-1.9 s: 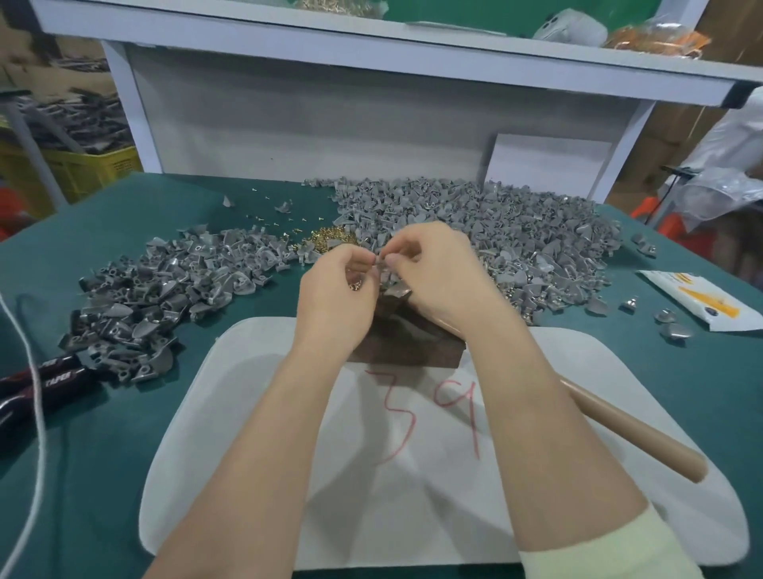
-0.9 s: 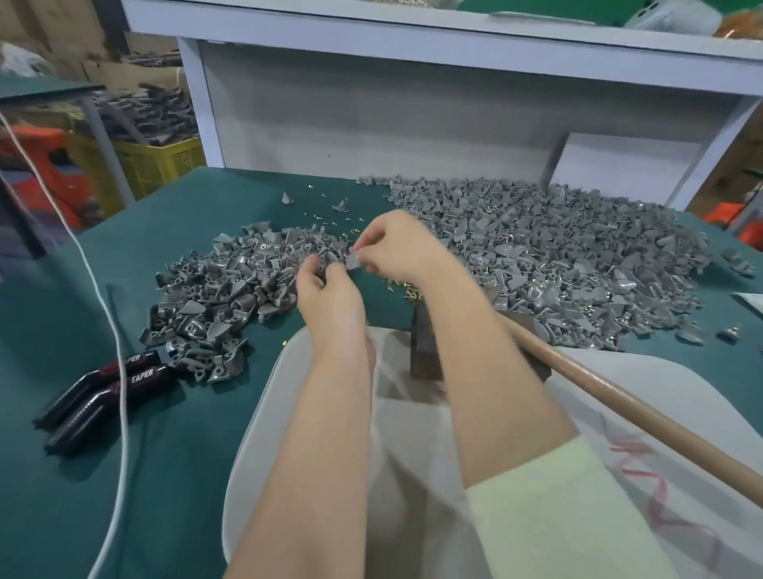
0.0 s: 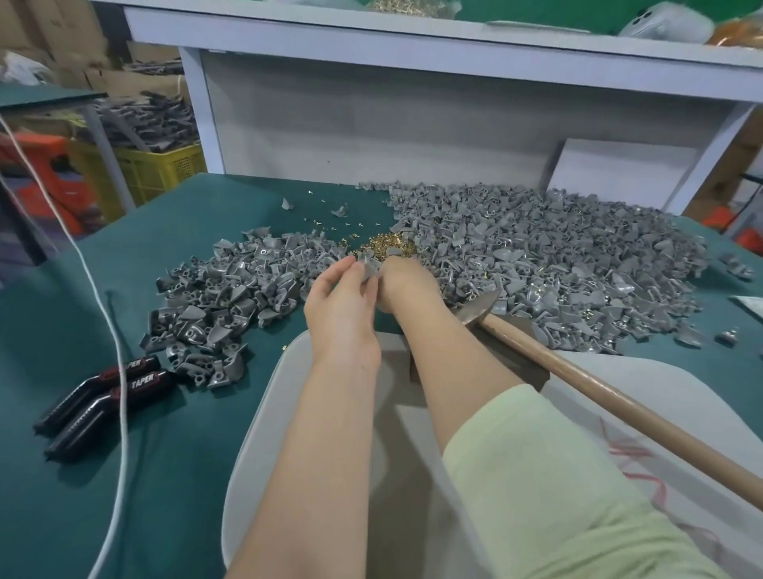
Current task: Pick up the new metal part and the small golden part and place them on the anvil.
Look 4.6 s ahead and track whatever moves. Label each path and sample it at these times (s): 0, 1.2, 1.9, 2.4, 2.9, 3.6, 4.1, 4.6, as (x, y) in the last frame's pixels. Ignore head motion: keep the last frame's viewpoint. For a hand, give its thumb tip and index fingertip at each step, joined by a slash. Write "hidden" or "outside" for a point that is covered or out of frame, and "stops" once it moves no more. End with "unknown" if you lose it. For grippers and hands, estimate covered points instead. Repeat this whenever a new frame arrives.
small gray metal part: (367, 266) (482, 334) (478, 341) (469, 337) (474, 340) stops
left hand: (363, 266)/(360, 258) (474, 324)/(475, 321) (473, 339)/(475, 339) (470, 334)/(463, 337) (474, 336)/(464, 345) (469, 331)/(465, 344) stops
right hand: (385, 283)/(383, 282) (498, 314)/(503, 318) (492, 321)/(473, 321) (495, 326)/(464, 318) (484, 327)/(471, 308) (476, 330)/(461, 321) (483, 330)/(468, 327) (503, 308)/(489, 299)

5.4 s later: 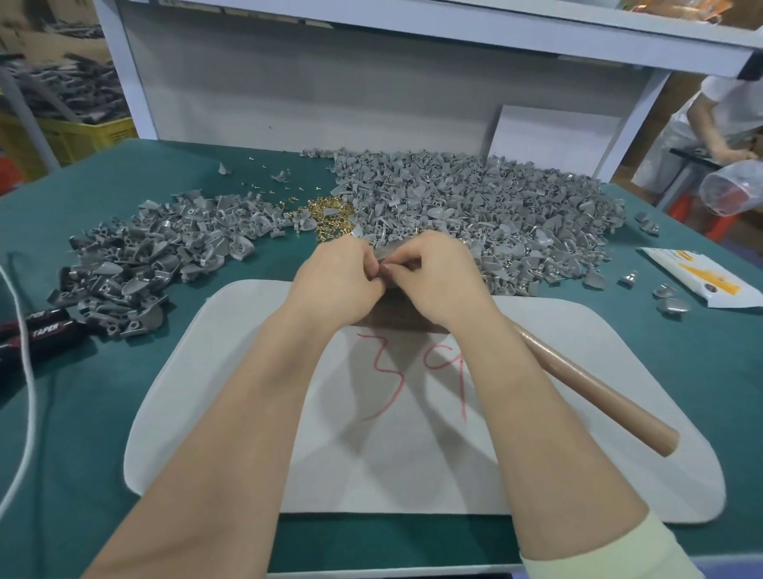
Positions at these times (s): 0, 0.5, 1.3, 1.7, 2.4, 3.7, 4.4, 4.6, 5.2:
tiny golden pin: hidden hidden hidden hidden hidden (393, 251) (393, 250) (388, 272) hidden
left hand: (386, 275)/(378, 281) (390, 274)/(381, 283) (388, 276)/(379, 283) (389, 277)/(380, 279) (377, 273)/(372, 277) (387, 266)/(390, 267) (388, 256)/(388, 258) (386, 276)/(381, 269) (376, 280)/(379, 278)
right hand: (380, 264)/(372, 273) (395, 264)/(385, 263) (399, 251)/(397, 253) (408, 261)/(392, 250) (404, 265)/(379, 255) (397, 254)/(394, 239) (394, 249)/(395, 253) (392, 261)/(391, 264) (389, 262)/(387, 263)

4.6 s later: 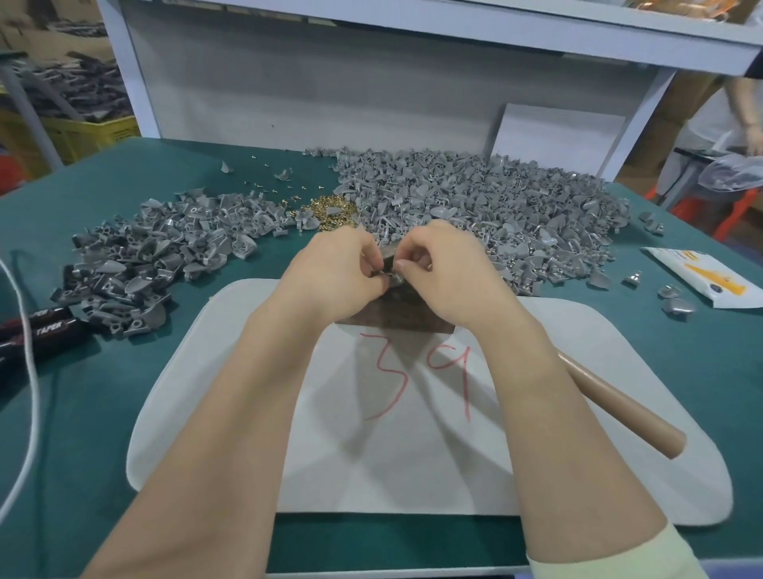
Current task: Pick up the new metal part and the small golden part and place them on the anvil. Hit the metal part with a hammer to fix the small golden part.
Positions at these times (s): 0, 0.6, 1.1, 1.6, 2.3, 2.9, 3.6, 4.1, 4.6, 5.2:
wooden-handled hammer: (572, 371) (572, 371) (572, 371) (572, 371) (572, 371) (572, 371) (446, 242) (420, 204) (389, 232) (410, 206)
small gray metal part: (395, 279) (388, 277) (386, 276) (386, 276) (382, 275) (384, 270) (384, 274) (371, 265) stops
left hand: (390, 275)/(384, 268) (380, 280)/(383, 278) (376, 276)/(381, 278) (369, 272)/(377, 277) (368, 272)/(367, 273) (375, 272)/(377, 276) (362, 271)/(364, 277) (355, 264)/(354, 265) stops
right hand: (396, 261)/(395, 263) (392, 261)/(390, 263) (396, 261)/(388, 257) (396, 267)/(389, 257) (399, 260)/(400, 262) (398, 267)/(396, 268) (451, 254)/(469, 279) (429, 226)/(414, 176) (404, 240)/(381, 201) (423, 218)/(409, 176)

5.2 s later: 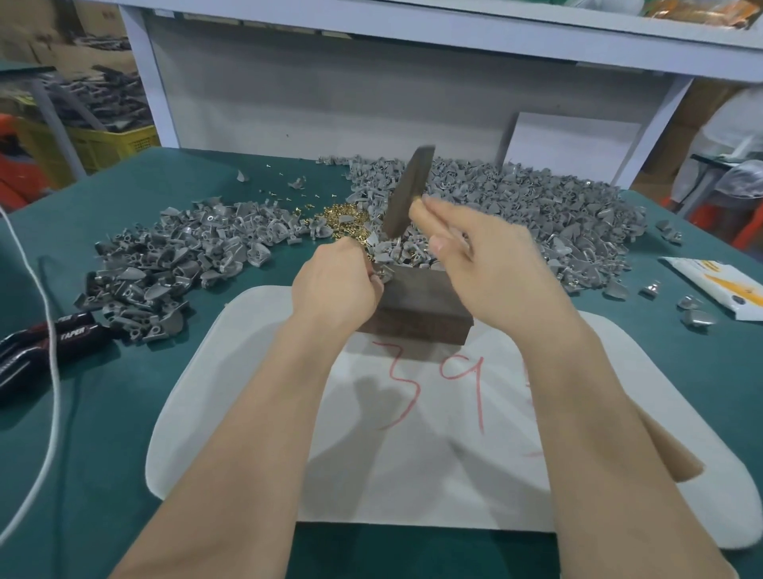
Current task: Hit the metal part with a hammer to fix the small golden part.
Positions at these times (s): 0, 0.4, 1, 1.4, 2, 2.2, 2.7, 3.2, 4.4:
wooden-handled hammer: (427, 220) (436, 206) (420, 246) (451, 271) (585, 376) (585, 376) (585, 376) (585, 376) (471, 238)
small gray metal part: (384, 273) (384, 274) (381, 274) (387, 274) (410, 249) (420, 247) (420, 242) (414, 237) (390, 279)
left hand: (367, 275)/(366, 275) (365, 274)/(364, 273) (369, 275)/(368, 274) (368, 271)/(371, 272) (411, 255)/(406, 256) (417, 255)/(418, 254) (412, 246)/(417, 244) (411, 239)/(409, 235) (387, 273)/(381, 276)
right hand: (437, 229)/(423, 187) (442, 220)/(427, 176) (428, 255)/(411, 220) (445, 259)/(446, 284) (413, 246)/(410, 251) (430, 238)/(423, 246) (431, 232)/(424, 239) (433, 232)/(417, 232) (475, 261)/(486, 284)

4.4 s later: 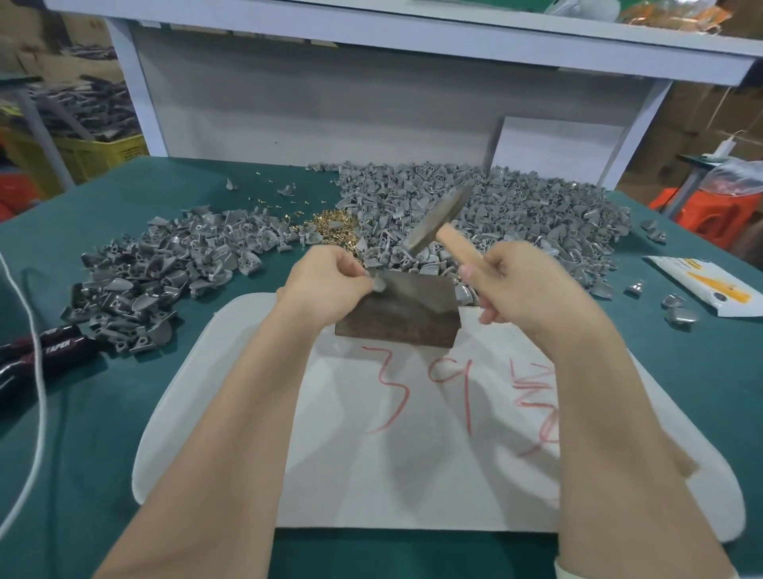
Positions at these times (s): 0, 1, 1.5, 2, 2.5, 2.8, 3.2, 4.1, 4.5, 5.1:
wooden-handled hammer: (455, 242) (407, 258) (425, 242) (427, 244) (429, 249) (431, 250) (413, 234) (404, 237) (399, 238) (423, 235)
small gray metal part: (378, 284) (379, 282) (379, 280) (382, 277) (388, 272) (389, 276) (394, 281) (392, 280) (392, 279) (379, 279)
left hand: (375, 278)/(370, 282) (372, 281)/(368, 283) (374, 282)/(367, 283) (371, 261)/(371, 268) (385, 271)/(383, 278) (388, 278)/(389, 279) (389, 283)/(386, 290) (384, 282)/(387, 291) (388, 279)/(387, 292) (370, 277)/(365, 282)
right hand: (461, 265)/(473, 287) (428, 275)/(395, 233) (440, 261)/(418, 214) (442, 262)/(424, 217) (442, 265)/(428, 226) (446, 265)/(420, 223) (398, 275)/(398, 273) (404, 270)/(395, 249) (397, 271)/(389, 251) (439, 254)/(421, 217)

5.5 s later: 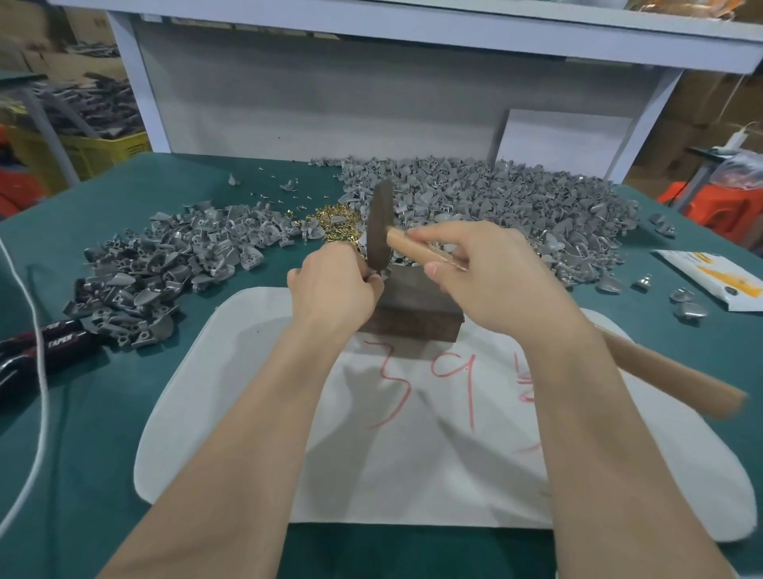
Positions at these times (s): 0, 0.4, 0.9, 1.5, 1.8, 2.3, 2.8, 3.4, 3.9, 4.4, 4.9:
wooden-handled hammer: (410, 247) (402, 251) (418, 230) (414, 238) (423, 227) (413, 237) (443, 207) (409, 237) (410, 233) (408, 233) (432, 230)
small gray metal part: (381, 275) (380, 274) (382, 273) (382, 271) (382, 273) (382, 271) (386, 272) (398, 275) (400, 274) (401, 275) (390, 276)
left hand: (370, 270)/(367, 279) (372, 268)/(364, 277) (370, 268)/(362, 280) (370, 267)/(363, 277) (370, 268)/(362, 277) (371, 266)/(363, 273) (372, 266)/(367, 276) (396, 278)/(393, 282) (396, 279)/(392, 282) (396, 279)/(393, 283) (382, 276)/(376, 278)
right hand: (427, 262)/(406, 228) (421, 264)/(394, 232) (434, 249)/(412, 208) (433, 253)/(409, 213) (441, 245)/(418, 205) (435, 252)/(409, 214) (459, 245)/(416, 228) (404, 267)/(396, 247) (411, 261)/(399, 242) (409, 264)/(398, 245) (446, 246)/(436, 203)

